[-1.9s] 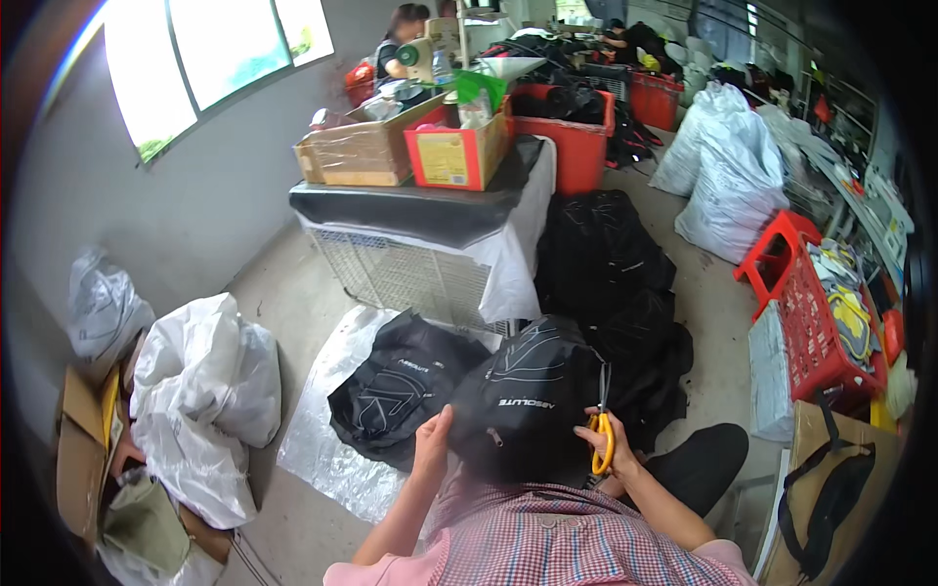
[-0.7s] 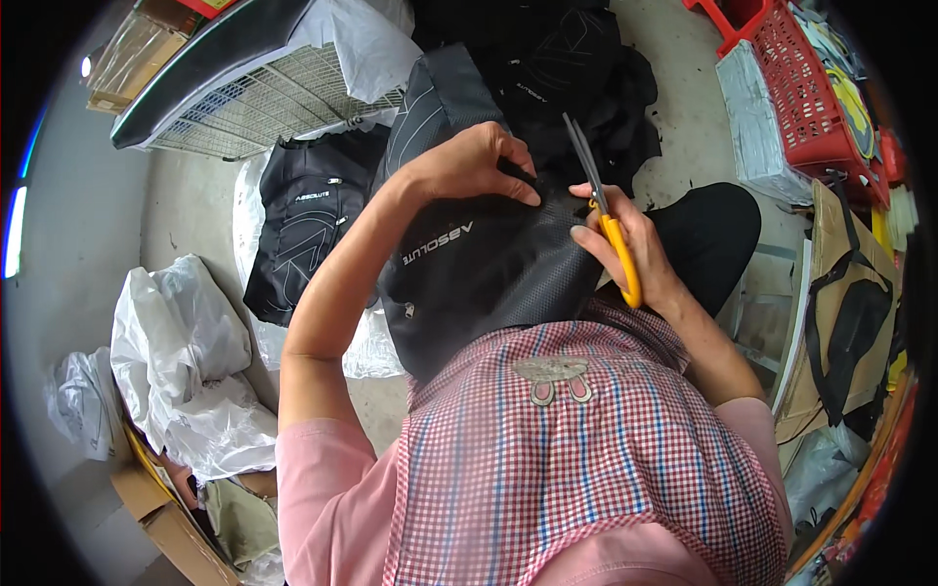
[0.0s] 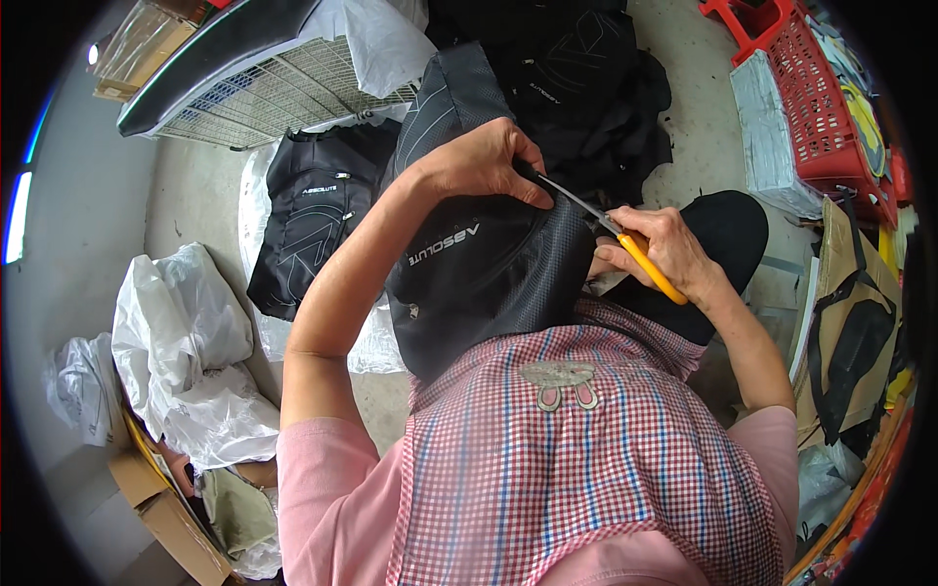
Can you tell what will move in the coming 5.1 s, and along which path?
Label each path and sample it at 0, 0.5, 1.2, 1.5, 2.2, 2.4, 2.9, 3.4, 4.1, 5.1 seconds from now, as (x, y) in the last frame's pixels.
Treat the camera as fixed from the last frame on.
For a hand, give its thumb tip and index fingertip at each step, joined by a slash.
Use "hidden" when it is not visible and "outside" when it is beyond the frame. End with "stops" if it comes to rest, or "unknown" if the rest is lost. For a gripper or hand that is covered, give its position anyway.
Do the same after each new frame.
yellow-handled scissors: (619, 234) (613, 235) (772, 132) (660, 108) (631, 166) (620, 171) (619, 175) (641, 149) (662, 112) (746, 132)
black ABSOLUTE backpack panel: (472, 227) (474, 224) (578, 159) (370, 177) (194, 172) (216, 279) (250, 238) (329, 297) stops
left hand: (545, 204)/(538, 191) (544, 204)/(540, 189) (443, 77)/(444, 95) (230, 164)/(244, 150) (147, 150)/(156, 138) (234, 242)/(241, 242) (267, 297)/(253, 288) (264, 293)/(246, 279) (482, 93)/(474, 86) (585, 24)/(588, 22)
right hand: (599, 262)/(610, 226) (594, 247)/(604, 236) (750, 134)/(727, 100) (660, 86)/(628, 86) (631, 141)/(600, 153) (621, 148)/(593, 161) (613, 160)/(591, 170) (616, 152)/(616, 141) (654, 105)/(631, 108) (701, 132)/(719, 88)

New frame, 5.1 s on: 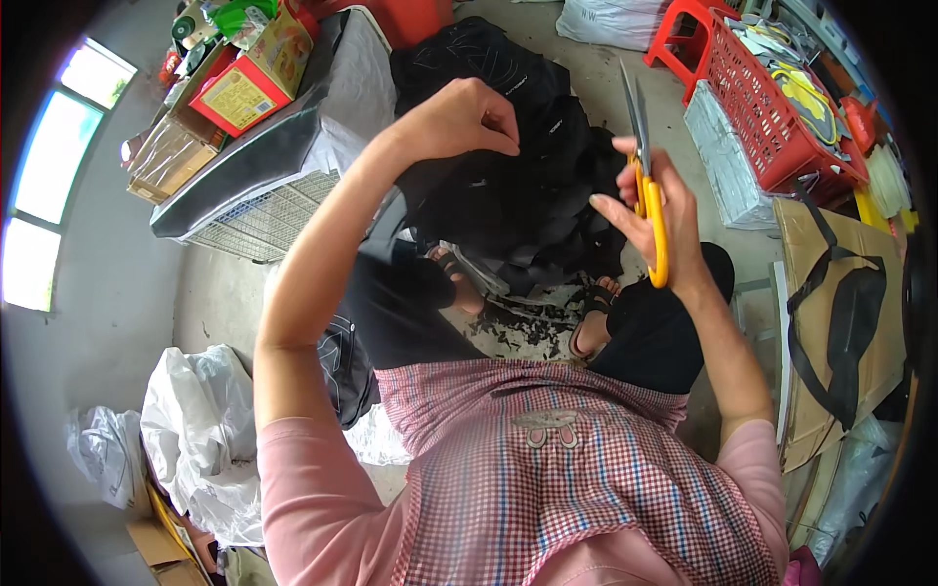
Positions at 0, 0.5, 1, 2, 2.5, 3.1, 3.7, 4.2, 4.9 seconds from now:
yellow-handled scissors: (646, 183) (608, 133) (656, 153) (605, 289) (610, 297) (679, 195) (521, 255) (533, 274) (561, 326)
black ABSOLUTE backpack panel: (491, 176) (524, 241) (527, 178) (394, 321) (396, 335) (407, 250) (399, 314) (426, 325) (421, 342)
left hand: (503, 139)/(505, 137) (516, 85)/(516, 88) (546, 118)/(545, 113) (520, 263)/(499, 244) (524, 266)/(507, 261) (288, 184)/(319, 177) (332, 353)/(350, 338) (427, 348)/(405, 302) (495, 312)/(467, 306)
right hand: (606, 200)/(613, 155) (575, 164)/(573, 119) (621, 168)/(626, 128) (566, 333)/(564, 240) (570, 330)/(585, 275) (628, 197)/(626, 148) (502, 275)/(500, 253) (510, 304)/(499, 270) (542, 354)/(537, 297)

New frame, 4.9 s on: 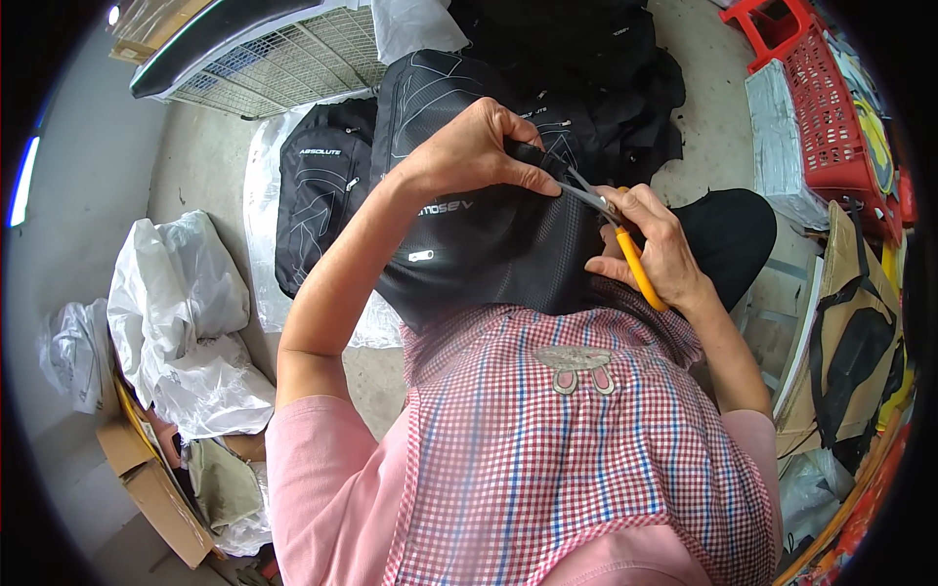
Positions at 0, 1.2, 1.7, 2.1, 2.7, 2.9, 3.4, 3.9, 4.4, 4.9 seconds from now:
yellow-handled scissors: (619, 230) (644, 226) (760, 152) (632, 142) (647, 176) (620, 173) (632, 157) (665, 124) (680, 129) (699, 151)
black ABSOLUTE backpack panel: (469, 205) (496, 188) (559, 163) (285, 137) (319, 77) (344, 191) (332, 194) (314, 180) stops
black ABSOLUTE backpack panel: (560, 157) (560, 157) (560, 157) (560, 157) (560, 157) (560, 157) (560, 157) (560, 157) (558, 144) (589, 103)
left hand: (552, 192)/(517, 177) (612, 185)/(591, 149) (427, 82)/(412, 90) (100, 131)/(116, 116) (194, 127)/(210, 125) (250, 237)/(261, 241) (334, 237)/(302, 228) (495, 65)/(497, 57) (555, 108)/(560, 103) (618, 113)/(611, 107)
right hand: (588, 255)/(599, 189) (600, 249)/(605, 229) (730, 141)/(717, 130) (628, 125)/(602, 126) (645, 163)/(625, 163) (609, 161)/(591, 163) (614, 154)/(605, 150) (652, 117)/(638, 109) (670, 122)/(652, 115) (667, 169)/(676, 115)

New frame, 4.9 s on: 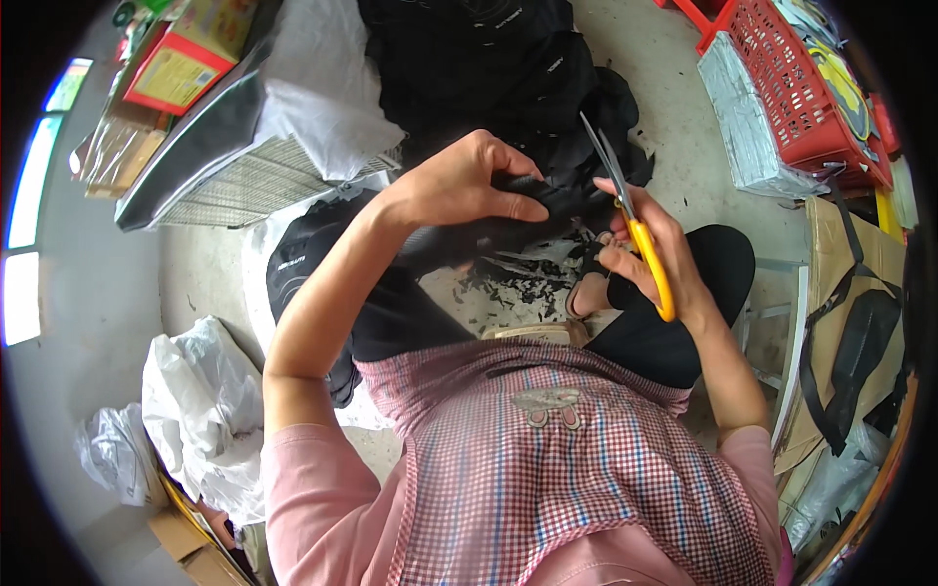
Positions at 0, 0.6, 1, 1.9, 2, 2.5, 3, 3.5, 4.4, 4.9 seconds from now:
yellow-handled scissors: (633, 223) (638, 372) (634, 380) (550, 231) (529, 227) (555, 286) (559, 323) (567, 309) (565, 320) (579, 305)
black ABSOLUTE backpack panel: (498, 220) (499, 376) (503, 382) (388, 280) (387, 286) (420, 316) (430, 333) (431, 337) (430, 337) (440, 323)
left hand: (535, 214)/(529, 206) (538, 371)/(506, 371) (549, 385)/(516, 382) (307, 316)/(320, 297) (308, 321)/(320, 303) (327, 344)/(323, 331) (492, 306)/(481, 255) (492, 311)/(471, 286) (493, 315)/(475, 294) (515, 312)/(502, 273)
right hand: (599, 255)/(603, 187) (595, 421)/(598, 324) (589, 426)/(596, 337) (518, 259)/(523, 234) (505, 258)/(504, 232) (526, 318)/(519, 285) (533, 348)/(528, 315) (544, 335)/(542, 286) (547, 343)/(557, 307) (557, 329)/(556, 303)

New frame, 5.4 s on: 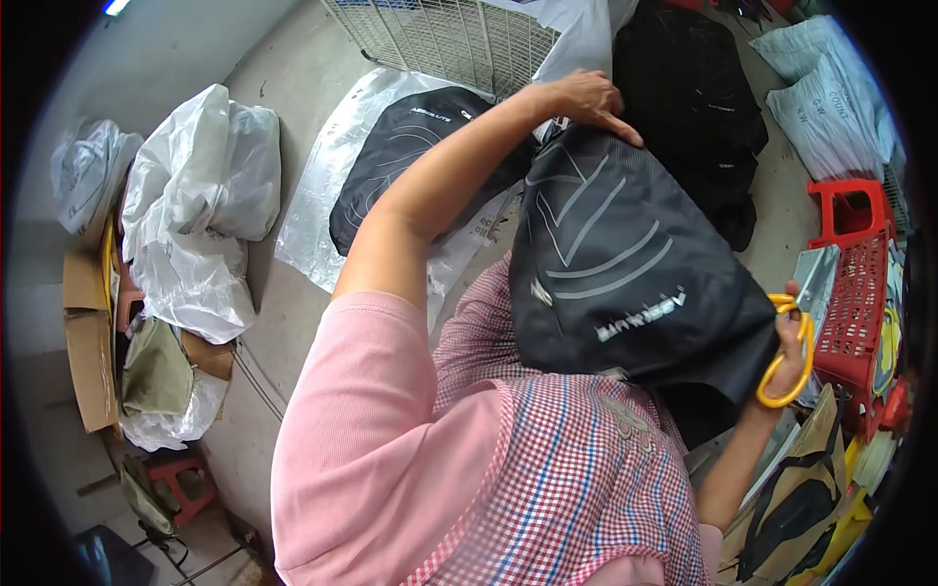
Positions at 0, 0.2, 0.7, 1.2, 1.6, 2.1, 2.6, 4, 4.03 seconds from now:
yellow-handled scissors: (793, 325) (791, 291) (700, 278) (695, 285) (684, 293) (735, 288) (755, 282) (792, 325) (791, 324)
black ABSOLUTE backpack panel: (623, 271) (620, 259) (400, 76) (396, 53) (416, 173) (403, 150) stops
black ABSOLUTE backpack panel: hidden hidden (696, 119) (696, 119) (696, 119) (696, 119) (678, 141) (770, 199) (713, 154)
left hand: (632, 151)/(602, 124) (560, 141)/(556, 147) outside outside (355, 188)/(330, 174) (518, 88)/(513, 88) (588, 153)/(578, 151) unknown
right hand: (777, 325)/(782, 283) (779, 283)/(777, 250) (716, 260)/(687, 255) (713, 274)/(685, 271) (693, 278)/(665, 278) (733, 276)/(711, 268) (752, 274)/(733, 264) (774, 309)/(788, 290) (772, 306)/(787, 287)

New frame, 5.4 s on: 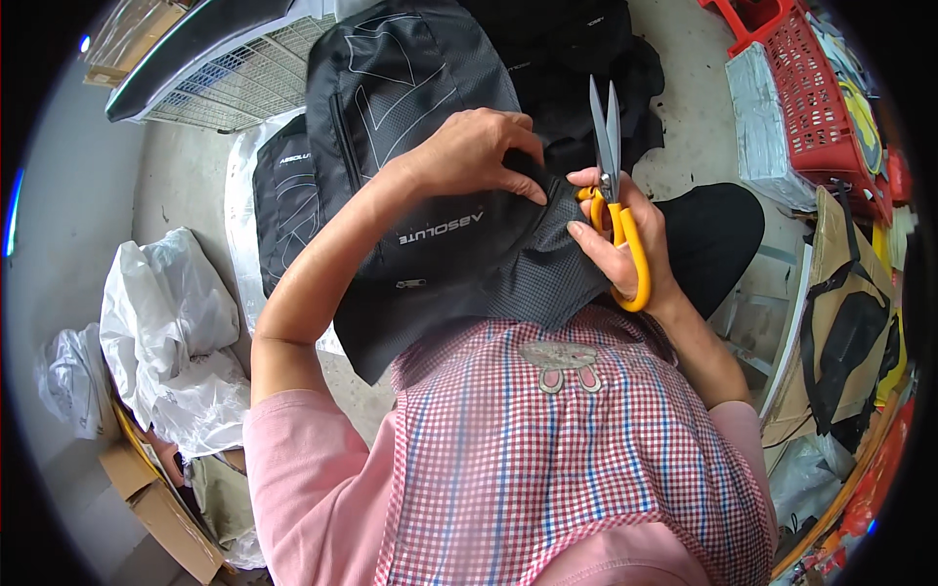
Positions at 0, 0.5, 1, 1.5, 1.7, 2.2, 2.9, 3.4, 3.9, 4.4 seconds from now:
yellow-handled scissors: (611, 208) (615, 236) (618, 236) (614, 245) (633, 217) (717, 168) (590, 188) (636, 208) (603, 202) (604, 217)
black ABSOLUTE backpack panel: (432, 198) (427, 198) (431, 200) (454, 201) (492, 208) (566, 26) (472, 250) (480, 227) (467, 244) (467, 252)
left hand: (534, 187)/(540, 155) (534, 200)/(528, 186) (540, 206)/(525, 189) (536, 206)/(526, 185) (545, 147)/(533, 125) outside (507, 128)/(523, 78) (507, 149)/(515, 131) (504, 162)/(506, 147) (502, 177)/(509, 161)
right hand: (579, 231)/(577, 184) (593, 250)/(590, 197) (601, 256)/(600, 210) (593, 256)/(597, 238) (610, 232)/(615, 211) (677, 162)/(690, 126) (547, 224)/(547, 175) (590, 243)/(585, 189) (566, 252)/(573, 154) (561, 265)/(575, 187)

